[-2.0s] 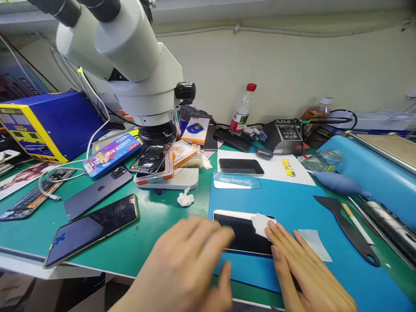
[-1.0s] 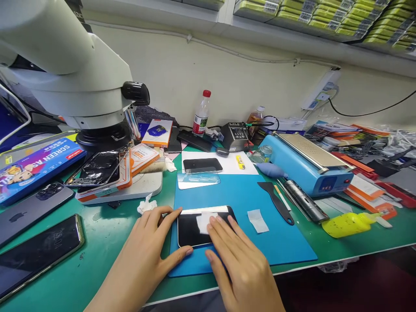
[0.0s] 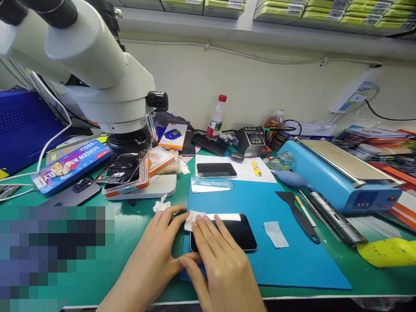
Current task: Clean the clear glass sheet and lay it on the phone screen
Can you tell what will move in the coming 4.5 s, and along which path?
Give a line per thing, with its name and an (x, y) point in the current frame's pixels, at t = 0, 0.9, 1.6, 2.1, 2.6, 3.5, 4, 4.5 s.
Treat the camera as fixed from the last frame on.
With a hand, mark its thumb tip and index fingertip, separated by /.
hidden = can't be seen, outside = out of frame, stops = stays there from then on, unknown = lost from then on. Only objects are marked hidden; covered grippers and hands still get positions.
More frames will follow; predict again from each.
white folded wipe: (194, 221) (205, 240) (246, 239) (215, 241) (238, 240) (197, 228) (203, 224) (239, 228)
left hand: (187, 242)/(193, 216) (193, 249)/(193, 216) (195, 246)/(193, 215) (195, 248)/(193, 216) (194, 247)/(193, 217) (187, 243)/(194, 215) (190, 243)/(194, 215) (193, 247)/(195, 212)
right hand: (187, 255)/(191, 223) (205, 275)/(204, 246) (256, 271)/(247, 242) (220, 278)/(214, 249) (248, 271)/(239, 243) (200, 256)/(193, 234) (200, 250)/(202, 227) (249, 239)/(243, 223)

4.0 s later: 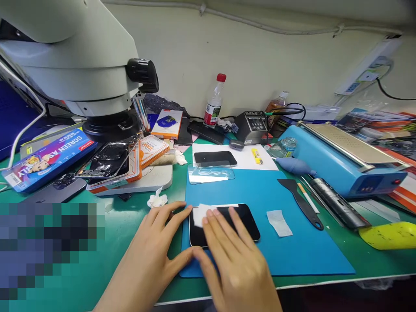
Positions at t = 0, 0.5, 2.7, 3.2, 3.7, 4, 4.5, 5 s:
white folded wipe: (203, 216) (241, 217) (281, 194) stops
thin translucent square wipe: (279, 223) (279, 223) (278, 225) (249, 232) (241, 230) (239, 210) (241, 213) (247, 227)
right hand: (202, 245)/(203, 220) (254, 231)/(249, 214) (289, 226)/(285, 226) (273, 231)/(260, 232) (236, 269)/(240, 233) (233, 244)/(239, 207) (237, 249)/(241, 210) (237, 266)/(244, 222)

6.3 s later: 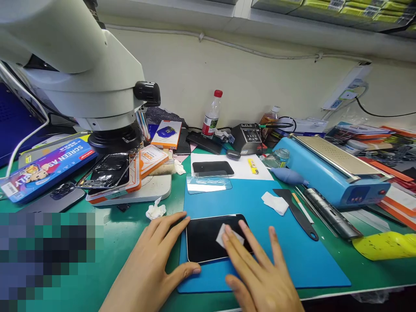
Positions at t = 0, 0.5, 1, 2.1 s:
thin translucent square wipe: (228, 236) (224, 230) (233, 252) (271, 230)
left hand: (193, 256)/(191, 218) (192, 255)/(192, 220) (184, 257)/(186, 221) (190, 252)/(192, 220)
right hand: (222, 277)/(222, 235) (203, 267)/(214, 227) (223, 283)/(224, 250) (274, 220)/(264, 210)

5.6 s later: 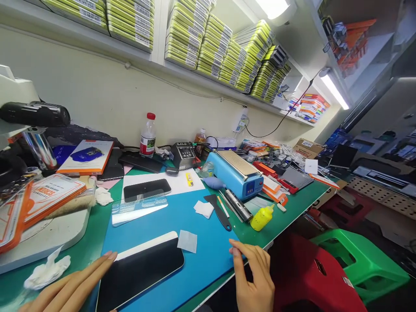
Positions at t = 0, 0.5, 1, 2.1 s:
thin translucent square wipe: (187, 241) (186, 240) (164, 248) (211, 232)
right hand: (234, 252)/(229, 244) (194, 243)/(190, 246) (180, 246)/(170, 250) (216, 233)/(214, 232)

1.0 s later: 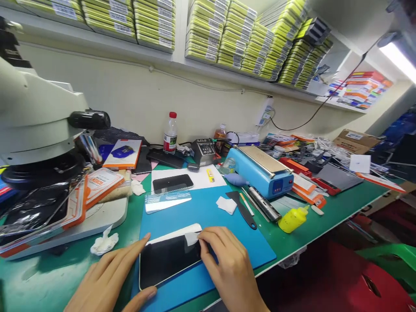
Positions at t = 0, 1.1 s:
thin translucent square wipe: (192, 239) (236, 230)
right hand: (206, 238)/(198, 241) (242, 231)/(240, 229)

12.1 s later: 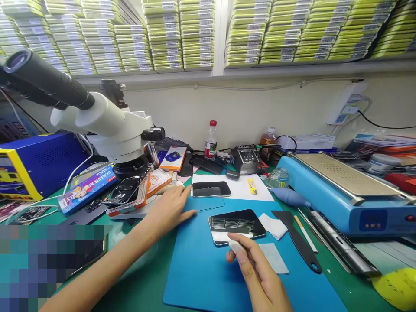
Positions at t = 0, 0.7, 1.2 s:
clear glass sheet: (203, 203) (206, 269) (204, 270)
small wadded white wipe: (236, 247) (247, 250) (214, 257)
left hand: (194, 207)/(194, 193) (185, 286)/(191, 248) (186, 286)/(192, 249)
right hand: (239, 244)/(229, 236) (246, 250)/(246, 244) (216, 262)/(210, 250)

